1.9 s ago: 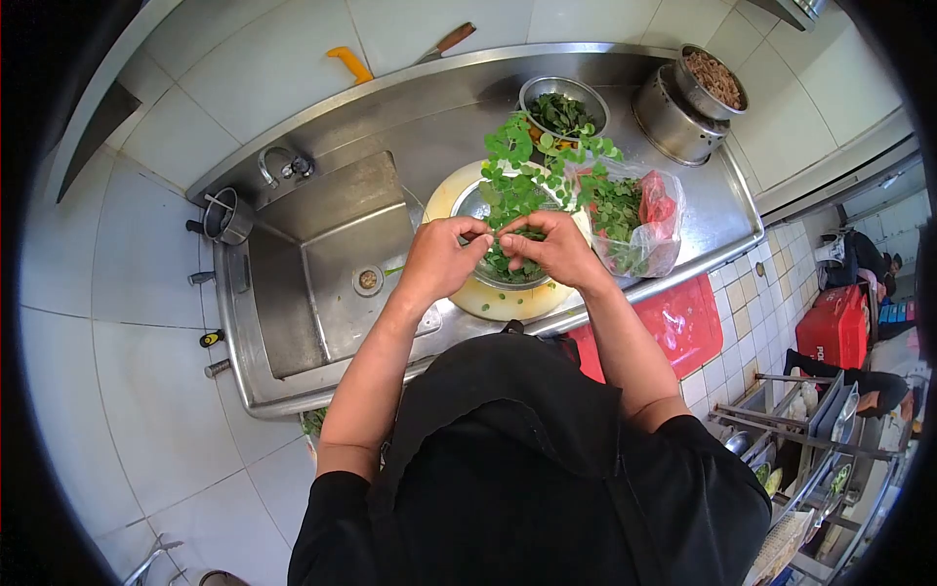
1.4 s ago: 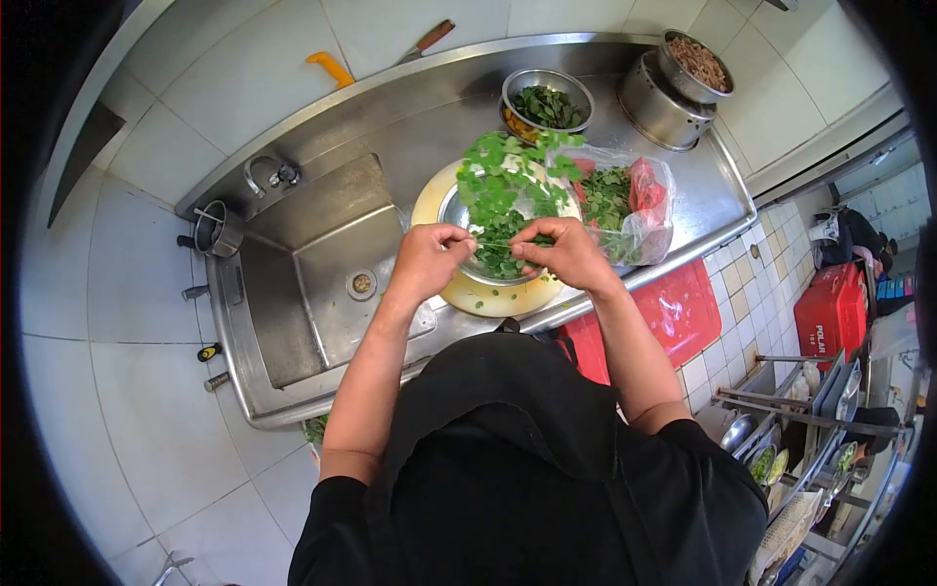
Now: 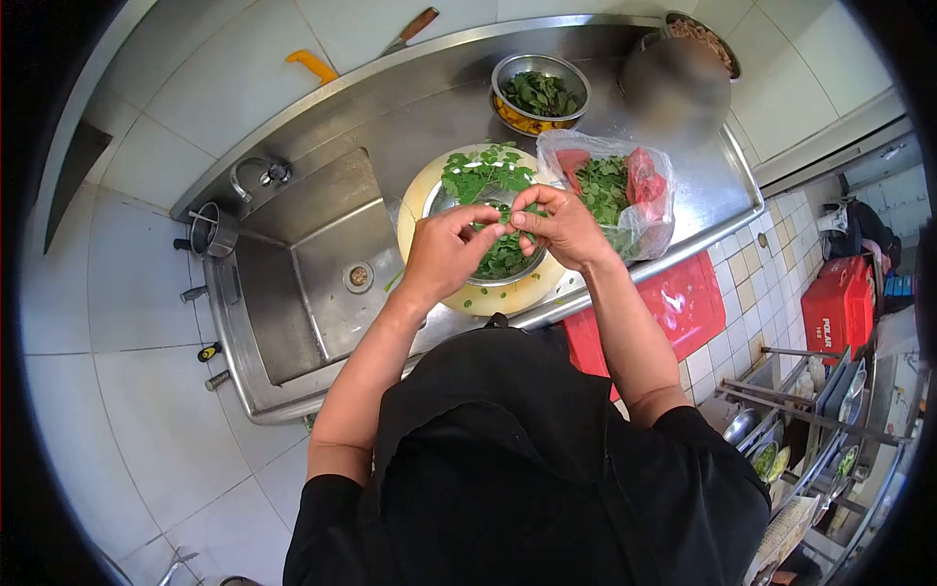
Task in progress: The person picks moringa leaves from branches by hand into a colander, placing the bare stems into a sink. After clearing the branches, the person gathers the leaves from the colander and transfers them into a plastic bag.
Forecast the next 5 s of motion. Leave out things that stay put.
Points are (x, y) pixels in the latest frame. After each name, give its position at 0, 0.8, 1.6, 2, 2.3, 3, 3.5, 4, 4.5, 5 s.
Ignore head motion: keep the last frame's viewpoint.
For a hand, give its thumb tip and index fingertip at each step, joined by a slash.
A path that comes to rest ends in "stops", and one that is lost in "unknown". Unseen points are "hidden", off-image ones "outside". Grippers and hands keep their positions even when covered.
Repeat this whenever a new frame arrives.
small moringa sprig: (509, 218) (499, 222) (492, 232) (487, 235) (502, 233) (487, 220) (501, 217) stops
left hand: (500, 231)/(494, 215) (453, 222)/(452, 224) (297, 416)/(278, 404) (476, 247)/(481, 221) (488, 239)/(495, 221) (488, 233)/(485, 227) (491, 238)/(489, 210) (508, 219)/(502, 211) (488, 216)/(484, 205) (480, 215)/(491, 195)
right hand: (518, 215)/(516, 210) (513, 219)/(512, 215) (496, 210)/(487, 222) (526, 181)/(486, 223) (529, 187)/(489, 226) (502, 226)/(499, 210) (520, 216)/(518, 208) (516, 212)/(512, 203) (533, 202)/(530, 194) (536, 213)/(532, 205)

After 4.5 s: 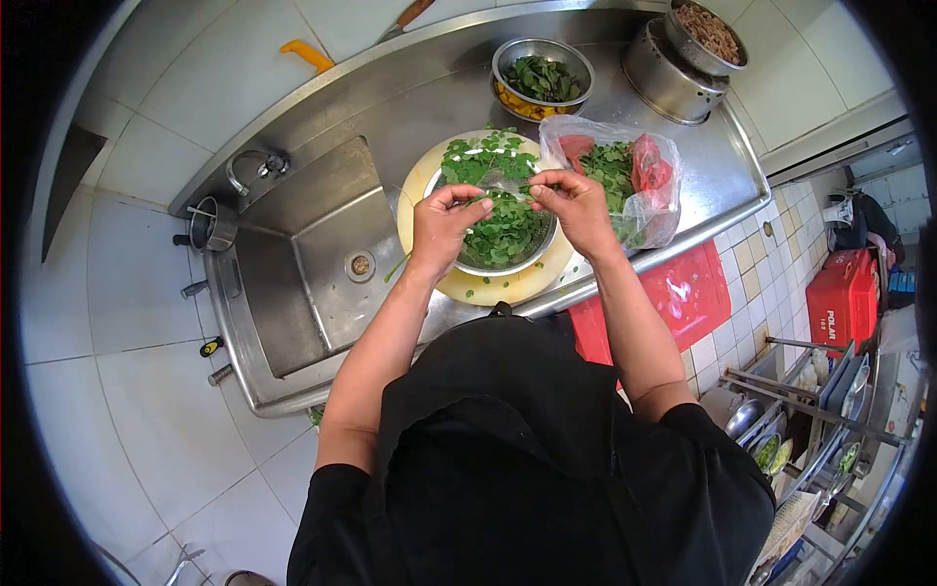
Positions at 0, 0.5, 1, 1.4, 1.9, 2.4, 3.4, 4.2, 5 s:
small moringa sprig: (508, 199) (508, 204) (506, 203) (510, 205) (514, 206) (511, 195) (486, 202) hidden hidden
left hand: (489, 205)/(485, 193) (481, 204)/(492, 182) (488, 206)/(492, 192) (493, 217)/(499, 207) (507, 213)/(505, 206) (497, 202)/(497, 196) (472, 208)/(473, 209) (323, 375)/(317, 375) (465, 228)/(462, 215)
right hand: (535, 190)/(532, 182) (538, 201)/(534, 193) (530, 212)/(526, 202) (535, 207)/(530, 199) (530, 206)/(525, 200) (531, 191)/(528, 184) (509, 205)/(506, 197) (504, 237)/(510, 235) (503, 217)/(506, 215)

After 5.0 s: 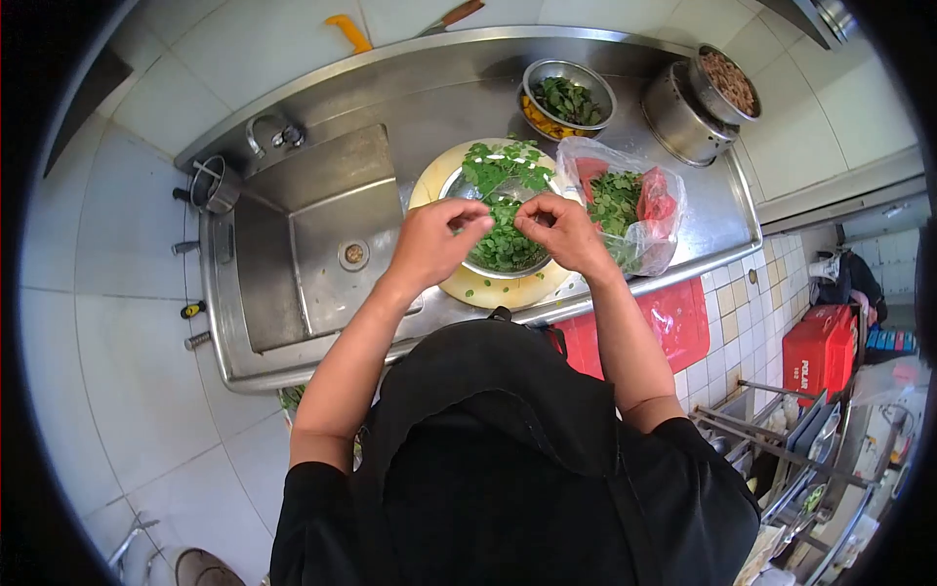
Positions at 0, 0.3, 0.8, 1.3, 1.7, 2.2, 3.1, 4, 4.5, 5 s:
small moringa sprig: (509, 217) (518, 211) (512, 207) (521, 208) (497, 202) (381, 244) hidden hidden hidden hidden
left hand: (487, 224)/(485, 212) (514, 221)/(515, 207) (505, 217)/(506, 211) (513, 213)/(513, 201) (498, 201)/(496, 198) (367, 245)/(368, 243) (360, 278)/(357, 255) (395, 255)/(396, 251) (487, 223)/(490, 213) (506, 221)/(507, 221)
right hand: (521, 221)/(523, 220) (528, 223)/(530, 216) (523, 221)/(527, 217) (534, 217)/(537, 213) (527, 230)/(529, 223) (526, 238)/(524, 229) (518, 229)/(513, 225) (489, 226)/(489, 222) (524, 224)/(523, 224) (519, 231)/(519, 221)

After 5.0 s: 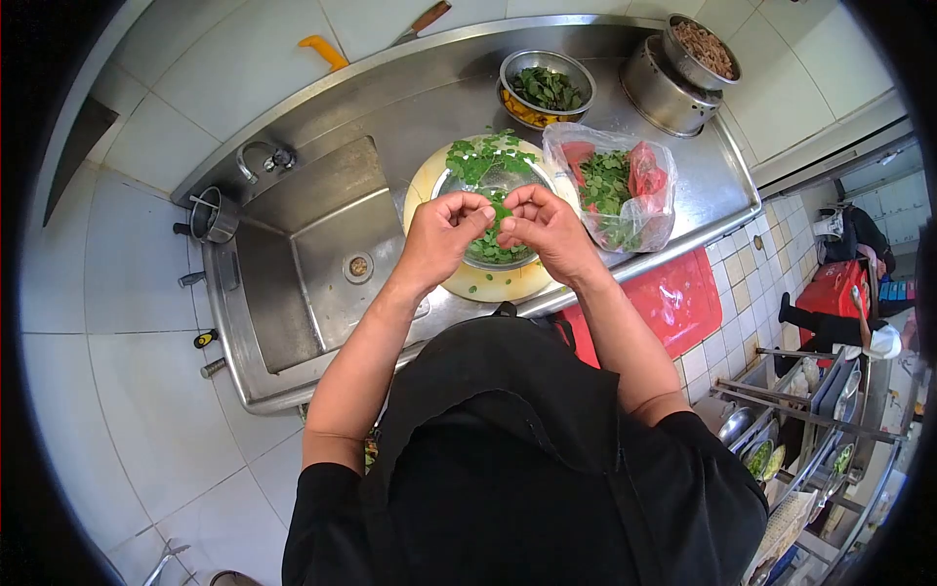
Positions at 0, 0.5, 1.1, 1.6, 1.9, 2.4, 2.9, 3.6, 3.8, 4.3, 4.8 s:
left hand: (494, 213)/(495, 212) (479, 204)/(481, 204) (480, 201)/(483, 199) (496, 202)/(496, 199) (485, 226)/(488, 207) (547, 488)/(627, 499) (477, 434)/(520, 443) (491, 228)/(482, 191) (510, 218)/(504, 190) (492, 217)/(488, 199) (483, 217)/(480, 197)
right hand: (508, 220)/(507, 211) (514, 216)/(518, 209) (516, 214)/(519, 210) (534, 216)/(539, 219) (595, 339)/(603, 341) (572, 261)/(575, 261) (525, 199)/(525, 202) (519, 206)/(521, 207) (516, 209)/(517, 207) (513, 210)/(506, 201) (516, 202)/(507, 192)

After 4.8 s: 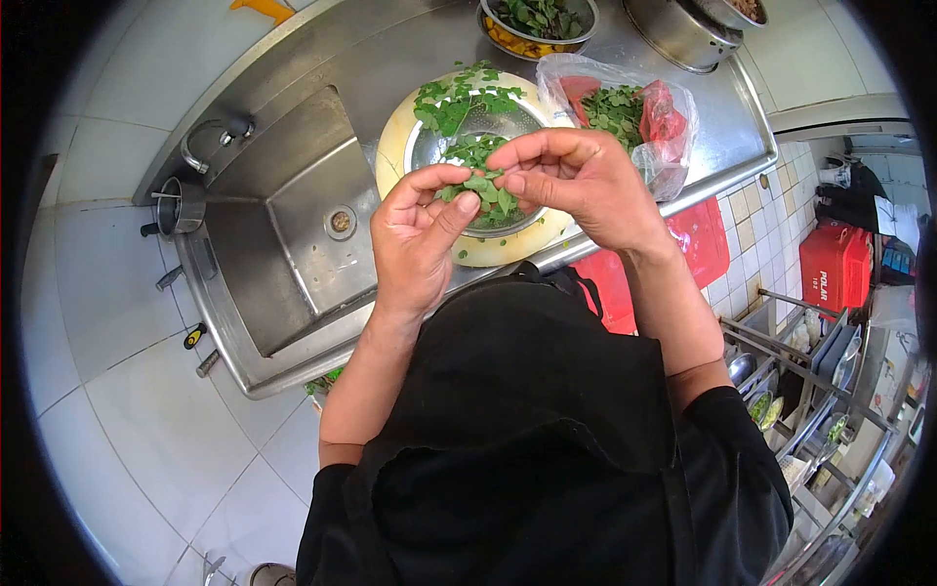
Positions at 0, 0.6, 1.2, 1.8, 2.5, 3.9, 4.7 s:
long leafy moringa branch: (458, 104) (458, 104) (458, 104) (458, 104) (458, 104) (502, 215) (522, 223)
small moringa sprig: (485, 190) (472, 186) (482, 191) (502, 180) hidden hidden hidden
left hand: (469, 198)/(463, 169) (468, 196)/(461, 170) (475, 202)/(472, 180) (494, 182)/(498, 164) (445, 162)/(446, 158) (457, 207)/(457, 196) (423, 221)/(422, 211)
right hand: (512, 180)/(499, 163) (502, 194)/(498, 175) (501, 194)/(500, 183) (517, 188)/(513, 180) (615, 263)/(625, 268) (485, 206)/(477, 192) (514, 182)/(508, 172)

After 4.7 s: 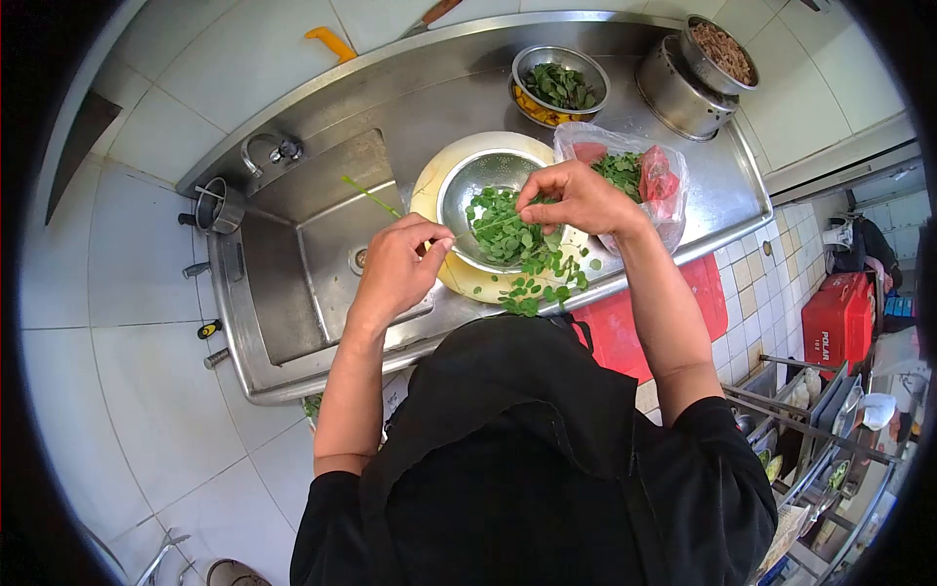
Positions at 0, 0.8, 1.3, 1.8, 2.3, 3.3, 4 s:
long leafy moringa branch: (530, 261) (518, 155) (521, 167) stops
small moringa sprig: hidden (558, 190) (520, 222) (510, 225) (506, 223) (506, 219) (510, 215)
left hand: (450, 243)/(450, 236) (475, 198)/(473, 196) (496, 220)/(502, 209) (501, 234)/(503, 221) (489, 225)/(488, 220) (318, 450)/(302, 441) (501, 227)/(508, 205)
right hand: (526, 219)/(522, 213) (559, 182)/(550, 179) (521, 213)/(511, 210) (510, 223)/(505, 218) (503, 224)/(503, 219) (519, 215)/(499, 211) (518, 220)/(503, 208)

